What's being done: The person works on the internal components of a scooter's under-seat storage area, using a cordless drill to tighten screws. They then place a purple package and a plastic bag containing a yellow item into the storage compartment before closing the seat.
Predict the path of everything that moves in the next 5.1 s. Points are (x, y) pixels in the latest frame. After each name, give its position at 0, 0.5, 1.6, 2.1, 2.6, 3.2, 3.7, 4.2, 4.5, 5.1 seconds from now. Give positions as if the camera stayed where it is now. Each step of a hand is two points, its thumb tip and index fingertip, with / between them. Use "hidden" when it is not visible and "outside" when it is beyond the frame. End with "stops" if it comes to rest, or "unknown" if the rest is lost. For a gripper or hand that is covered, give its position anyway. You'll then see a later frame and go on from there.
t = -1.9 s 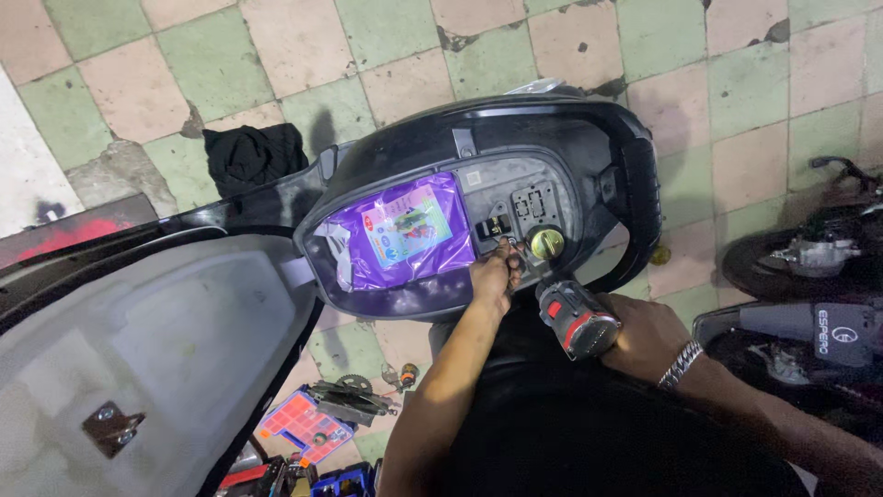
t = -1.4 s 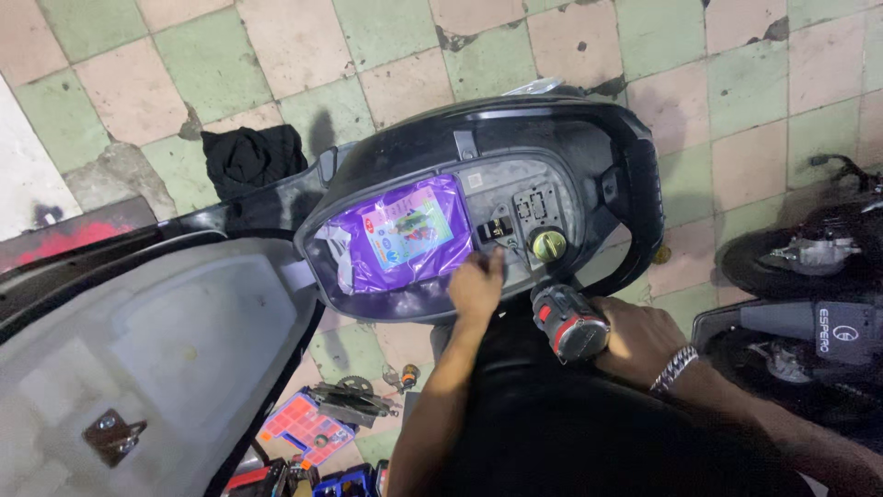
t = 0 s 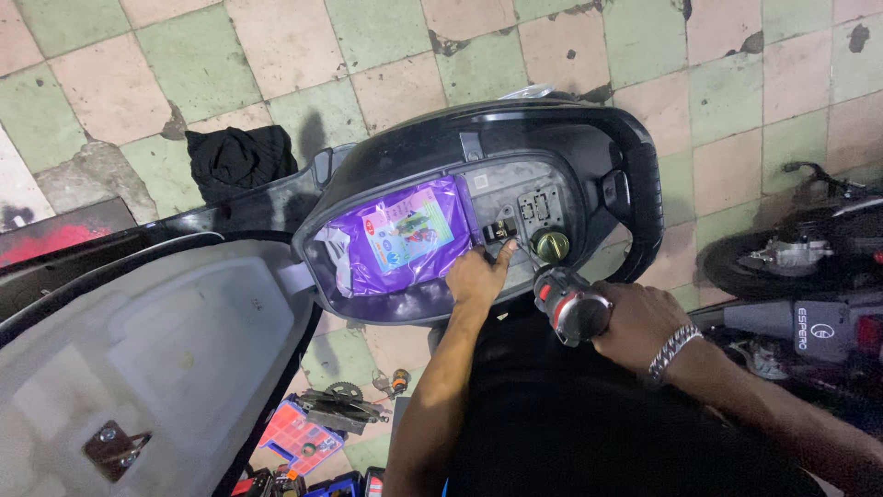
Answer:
red and black cordless drill: (571, 304) (568, 301) (558, 296) (561, 294) (564, 293) (566, 291) (615, 290) (607, 305) (606, 301) (601, 307)
left hand: (515, 245)/(484, 262) (515, 242)/(485, 262) (508, 243)/(487, 259) (509, 244)/(486, 257) (509, 243)/(487, 259) (510, 246)/(486, 260) (458, 242)/(470, 237) (461, 241)/(480, 235) (466, 236)/(484, 229) (488, 223)/(508, 222)
right hand: (598, 331)/(593, 308) (599, 326)/(600, 306) (593, 322)/(596, 295) (589, 314)/(595, 295) (590, 307)/(596, 289) (592, 304)/(594, 286) (628, 328)/(647, 284) (618, 335)/(611, 289) (625, 334)/(614, 289) (607, 327)/(608, 291)

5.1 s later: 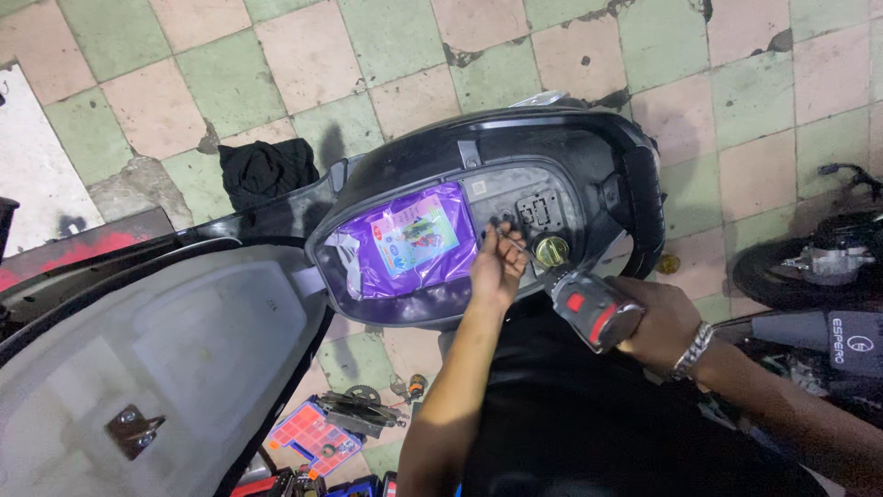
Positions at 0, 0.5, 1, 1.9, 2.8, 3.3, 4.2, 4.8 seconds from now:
red and black cordless drill: (593, 308) (563, 293) (553, 284) (544, 265) (542, 254) (533, 262) (491, 271) (416, 238)
purple plastic package: (407, 240) (407, 240) (407, 240) (407, 240) (407, 240) (407, 240) (426, 239) (429, 264)
left hand: (488, 227)/(507, 225) (498, 221)/(519, 222) (500, 222)/(519, 225) (494, 219)/(478, 234) (494, 218)/(478, 238) (494, 217)/(479, 235) (419, 237)/(410, 238) (386, 262)/(363, 253)
right hand: (598, 328)/(601, 293) (585, 321)/(588, 280) (577, 313)/(585, 286) (570, 282)/(576, 264) (566, 271)/(568, 246) (566, 274)/(577, 250) (510, 302)/(518, 284) (431, 258)/(436, 241)

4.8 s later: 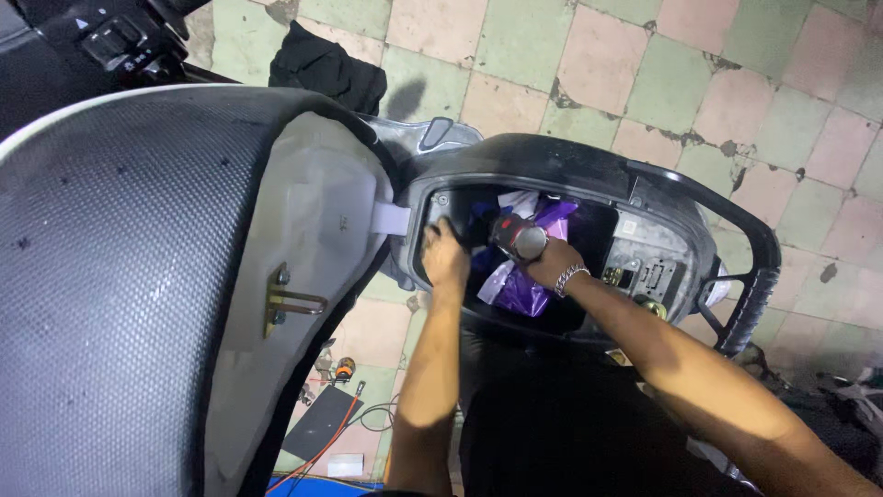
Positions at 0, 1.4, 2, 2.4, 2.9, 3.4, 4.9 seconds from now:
red and black cordless drill: (517, 237) (522, 240) (519, 244) (530, 251) (529, 250) (496, 246) (470, 252)
left hand: (458, 243)/(440, 221) (447, 212)/(447, 215) (450, 213)/(453, 210) (443, 216)/(453, 208) (447, 216)/(456, 208) (437, 190)/(448, 195) (444, 192)/(454, 185)
right hand: (525, 265)/(532, 251) (522, 271)/(527, 255) (521, 271)/(526, 254) (524, 278)/(533, 262) (520, 276)/(525, 254) (505, 272)/(513, 260) (488, 264)/(491, 247)

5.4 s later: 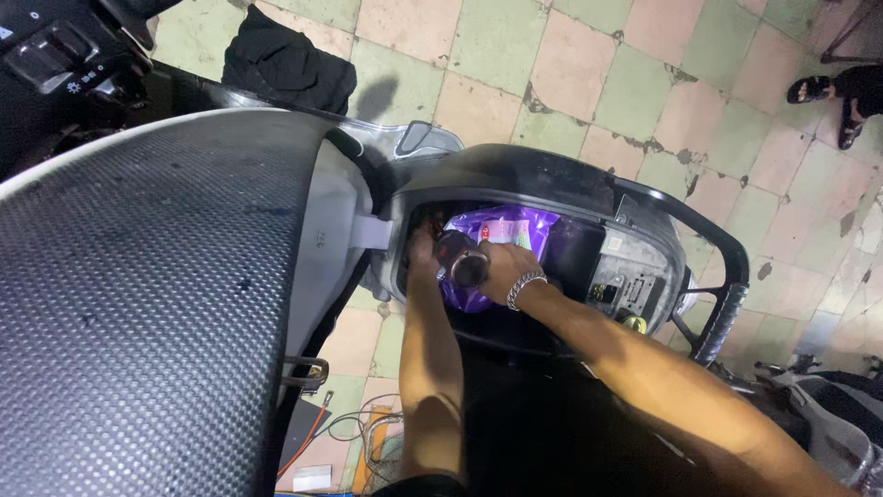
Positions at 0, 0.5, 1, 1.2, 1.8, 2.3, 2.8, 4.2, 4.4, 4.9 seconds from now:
red and black cordless drill: (462, 261) (465, 261) (443, 249) (453, 256) (480, 253) (484, 253) (481, 248) (474, 244) (459, 250) (447, 261)
left hand: (426, 211)/(438, 213) (423, 211)/(432, 212) (428, 210)/(439, 222) (425, 210)/(440, 214) (420, 216)/(421, 214) (425, 225)/(422, 212) (424, 220)/(421, 214) (427, 225)/(428, 222) (428, 225)/(423, 223) (442, 226)/(422, 212)
right hand: (482, 279)/(480, 261) (481, 278)/(482, 261) (465, 268)/(473, 250) (472, 280)/(477, 272) (486, 281)/(497, 267) (485, 279)/(491, 262) (481, 274)/(492, 260) (487, 271)/(491, 258) (474, 269)/(480, 259) (472, 278)/(477, 258)

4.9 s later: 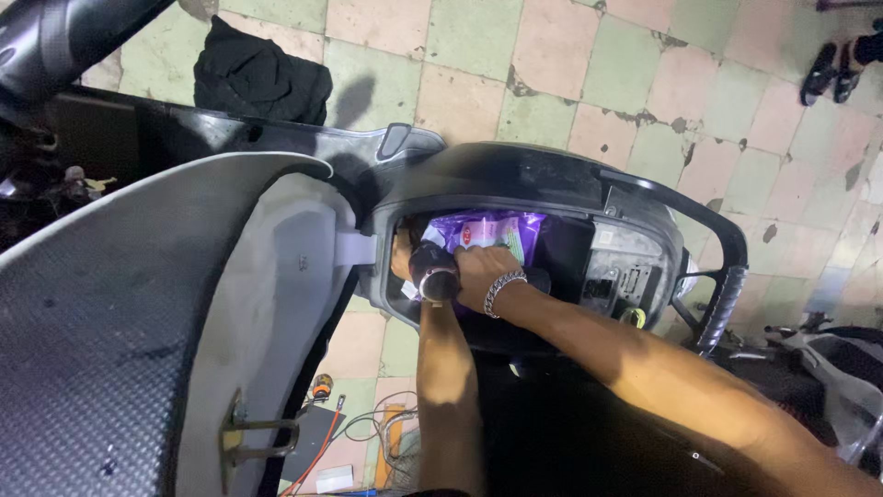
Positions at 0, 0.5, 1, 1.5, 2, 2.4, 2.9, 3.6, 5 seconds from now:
red and black cordless drill: (435, 272) (431, 267) (420, 274) (412, 277) (420, 275) (422, 280) (434, 263) (438, 253) (421, 227)
purple plastic package: (486, 239) (486, 239) (486, 239) (486, 239) (486, 239) (486, 239) (486, 239) (486, 239) (504, 302)
left hand: (428, 233)/(406, 221) (434, 230)/(415, 219) (432, 226)/(415, 219) (414, 309)/(397, 334) (409, 310)/(402, 329) (406, 306)/(405, 325) (408, 302)/(403, 325) (408, 302)/(408, 322) (510, 267)/(497, 266)
right hand: (461, 287)/(465, 266) (453, 281)/(462, 268) (445, 287)/(458, 269) (441, 296)/(450, 278) (441, 298)/(456, 275) (443, 304)/(456, 277) (453, 285)/(461, 270) (457, 277)/(463, 255) (451, 239)/(458, 212)

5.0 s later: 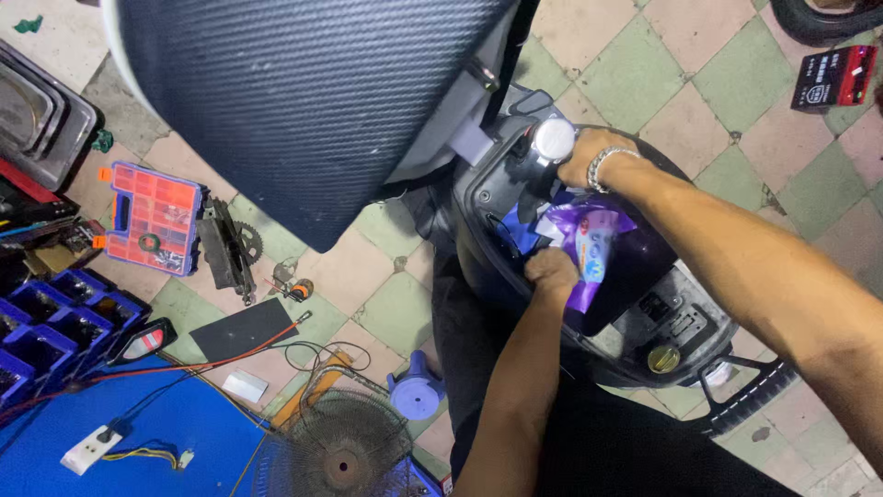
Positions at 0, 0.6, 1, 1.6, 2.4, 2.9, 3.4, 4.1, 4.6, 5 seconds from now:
red and black cordless drill: (546, 148) (550, 153) (552, 151) (551, 158) (599, 232) (604, 227) (561, 232) (549, 243) (530, 253) hidden
purple plastic package: (585, 246) (573, 223) stops
left hand: (566, 262)/(552, 258) (514, 223)/(496, 211) (522, 217)/(506, 213) (525, 207)/(515, 205) (491, 193)/(506, 185) (495, 190)/(509, 183) (495, 192)/(507, 185) (503, 186)/(517, 182) stops
right hand: (569, 170)/(584, 157) (567, 179)/(586, 163) (569, 176)/(586, 158) (579, 185)/(592, 167) (597, 273)/(600, 249) (598, 270)/(598, 259) (573, 254)/(583, 245) (557, 249)/(551, 240) (534, 254)/(534, 235) (533, 252)/(535, 226)

